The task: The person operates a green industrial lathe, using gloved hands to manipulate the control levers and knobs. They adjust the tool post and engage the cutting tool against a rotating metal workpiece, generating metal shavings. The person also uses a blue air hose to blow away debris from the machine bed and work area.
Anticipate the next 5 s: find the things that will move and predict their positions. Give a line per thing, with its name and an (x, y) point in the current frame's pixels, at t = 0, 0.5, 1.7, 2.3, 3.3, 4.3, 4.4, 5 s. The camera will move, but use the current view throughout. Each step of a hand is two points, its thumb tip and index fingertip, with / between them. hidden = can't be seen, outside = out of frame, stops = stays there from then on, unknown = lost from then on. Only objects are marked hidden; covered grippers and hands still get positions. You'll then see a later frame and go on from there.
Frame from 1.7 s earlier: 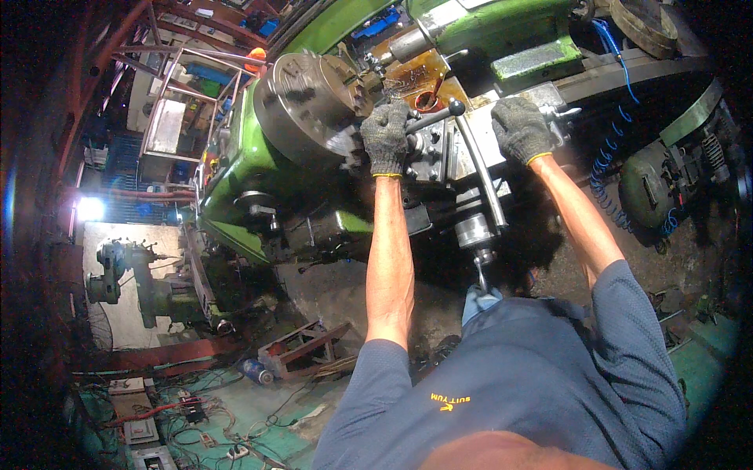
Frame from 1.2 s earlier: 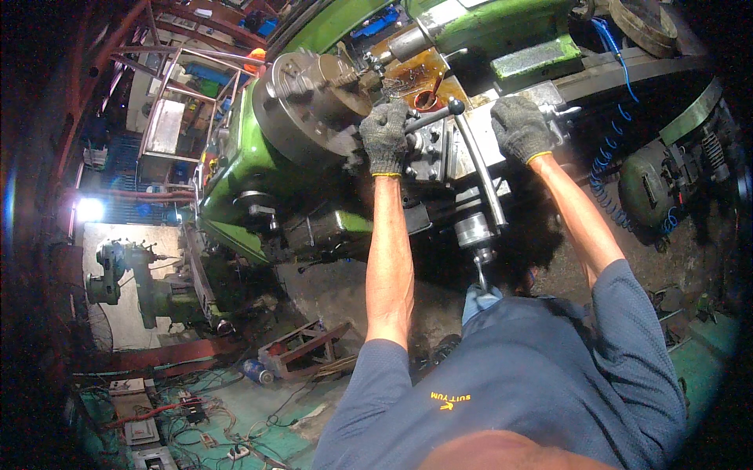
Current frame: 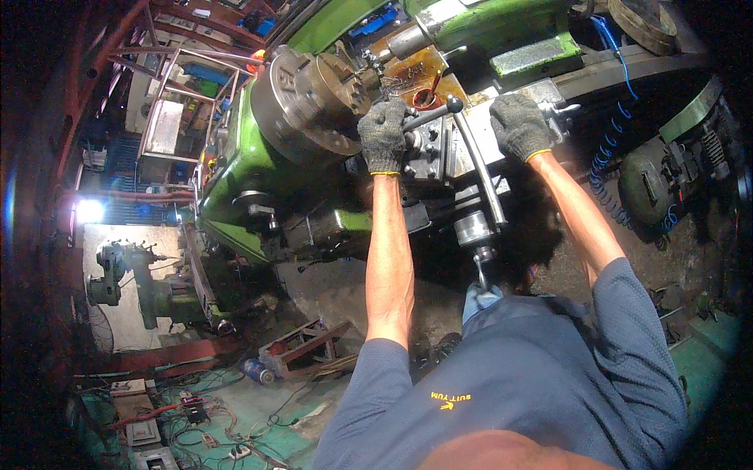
left hand: (399, 102)/(405, 111) (398, 106)/(404, 110) (398, 103)/(403, 112) (398, 102)/(403, 110) (401, 108)/(407, 107) (513, 99)/(507, 100) (512, 99)/(506, 101) (505, 97)/(503, 99)

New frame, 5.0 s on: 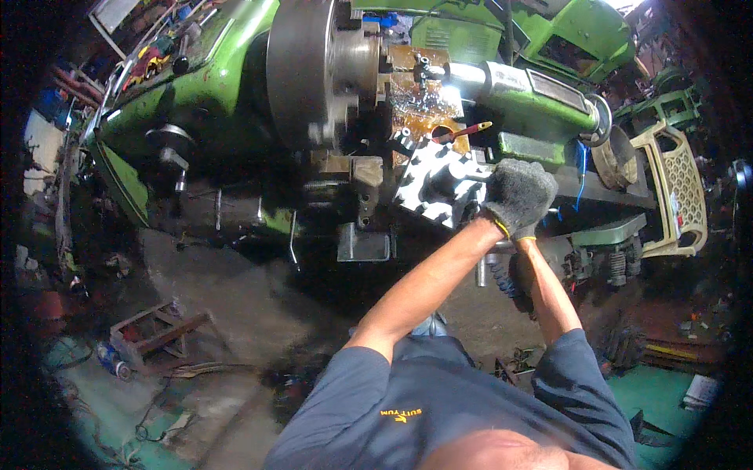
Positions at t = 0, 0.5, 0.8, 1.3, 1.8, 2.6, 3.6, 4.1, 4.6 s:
blue air blow gun with coiled hose: (581, 156) (581, 156) (581, 156) (581, 156) (581, 156) (581, 156) (581, 152) (614, 182) (538, 115)
green lathe tailstock with handwheel: (542, 106) (542, 106) (537, 104) (526, 99) (536, 104) (532, 102) (557, 106) stops
left hand: (544, 192)/(538, 191) (540, 190)/(534, 188) (540, 193)/(535, 193) (536, 198)/(534, 194) (533, 212)/(533, 205) (526, 218)/(525, 210) (490, 192)/(487, 184) (494, 179)/(487, 178) (514, 160)/(502, 175)
right hand: (507, 196)/(518, 180) (524, 182)/(528, 170) (597, 126)/(609, 123) (602, 113)/(609, 115) (603, 114)/(612, 117) (605, 114)/(612, 114) (567, 161)/(577, 152) (597, 182)/(592, 175) (522, 127)/(517, 105)

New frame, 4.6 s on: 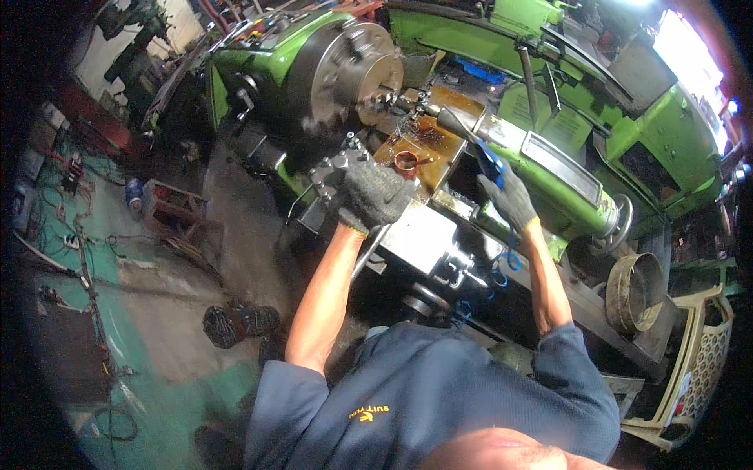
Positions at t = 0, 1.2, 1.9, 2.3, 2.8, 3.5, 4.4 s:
blue air blow gun with coiled hose: (491, 164) (443, 127) (433, 117) (429, 118) (450, 133) (569, 312) (586, 265)
left hand: (413, 184)/(394, 192) (412, 183)/(395, 192) (413, 185)/(397, 192) (413, 186)/(397, 192) (412, 185)/(397, 191) (394, 191)/(387, 188) (396, 194)/(397, 191)
right hand: (483, 180)/(495, 160) (440, 144)/(449, 115) (428, 131)/(434, 121) (426, 130)/(434, 124) (443, 146)/(454, 132) (552, 309)/(565, 304) (576, 272)/(585, 271)

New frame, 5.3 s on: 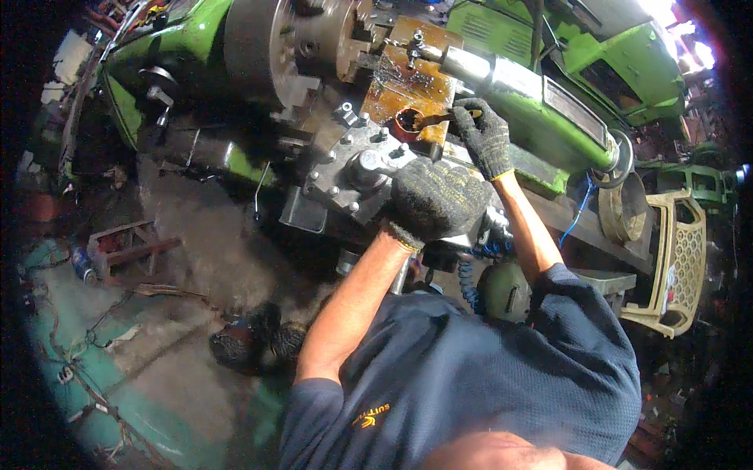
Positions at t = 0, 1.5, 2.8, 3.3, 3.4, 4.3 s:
small oil brush with red and yellow handle: (440, 117) (424, 48) (450, 122) stops
green lathe tailstock with handwheel: (555, 121) (555, 121) (555, 121) (532, 133) (533, 133) (551, 139)
thin bent control lever with black knob: (256, 200) (256, 200) (244, 180) (248, 174) stops
left hand: (477, 189)/(463, 195) (428, 214)/(427, 194) (243, 197)/(232, 192) (366, 201)/(354, 164) (377, 206)/(363, 170) (393, 211)/(383, 176)
right hand: (456, 110)/(458, 107) (447, 54)/(450, 50) (563, 201)/(567, 200) (562, 186)/(556, 193) (563, 186)/(557, 193) (570, 208)/(563, 214)

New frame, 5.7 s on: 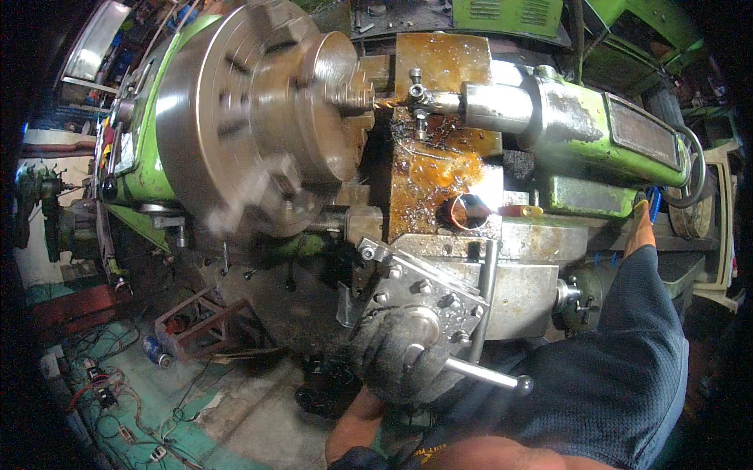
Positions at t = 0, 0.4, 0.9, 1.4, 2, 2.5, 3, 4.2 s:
green lathe tailstock with handwheel: (612, 137) (611, 136) (607, 132) (604, 132) (597, 126) (611, 144) stops
left hand: (455, 349)/(443, 325) (458, 350)/(446, 326) (458, 353)/(445, 329) (458, 358)/(442, 330) (458, 355)/(439, 325) (463, 350)/(445, 321) (458, 342)/(442, 315) (136, 192)/(124, 179)
right hand: (633, 214)/(627, 218) (633, 212)/(627, 214) (632, 209)/(626, 211) (630, 207)/(625, 209) (627, 188)/(622, 189) (609, 219)/(621, 203) (515, 279)/(529, 256) (531, 274)/(543, 256)

